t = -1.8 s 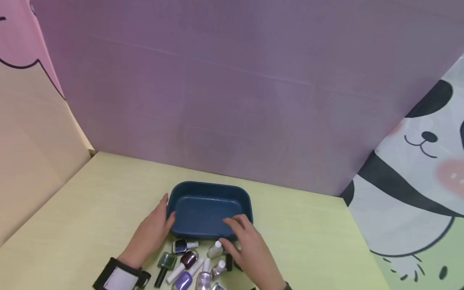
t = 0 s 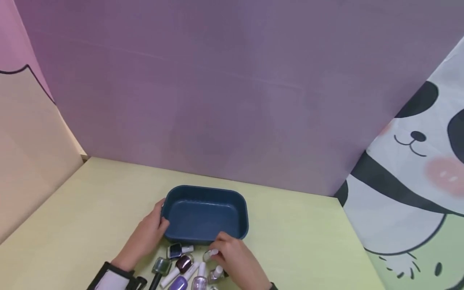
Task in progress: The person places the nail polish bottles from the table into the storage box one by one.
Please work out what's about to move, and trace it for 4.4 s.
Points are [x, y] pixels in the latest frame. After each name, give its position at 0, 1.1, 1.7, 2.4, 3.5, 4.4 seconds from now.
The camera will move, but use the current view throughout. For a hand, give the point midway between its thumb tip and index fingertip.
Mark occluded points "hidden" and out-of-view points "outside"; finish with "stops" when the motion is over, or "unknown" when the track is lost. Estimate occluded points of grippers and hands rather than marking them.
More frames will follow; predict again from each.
pale cream nail polish bottle with white cap: [210, 255] [213, 249] [216, 244] [227, 233] [238, 228] [236, 229]
right hand: [210, 256] [215, 249] [220, 243] [231, 234] [241, 226] [239, 227]

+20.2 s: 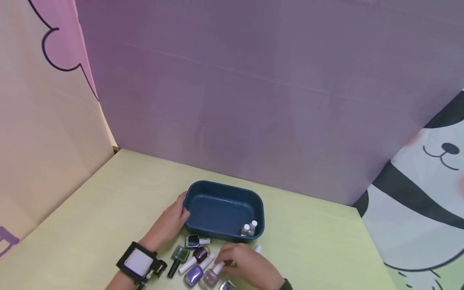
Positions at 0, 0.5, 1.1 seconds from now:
pink nail polish bottle with white cap: [212, 275] [210, 277] [214, 262]
right hand: [217, 269] [216, 269] [219, 259]

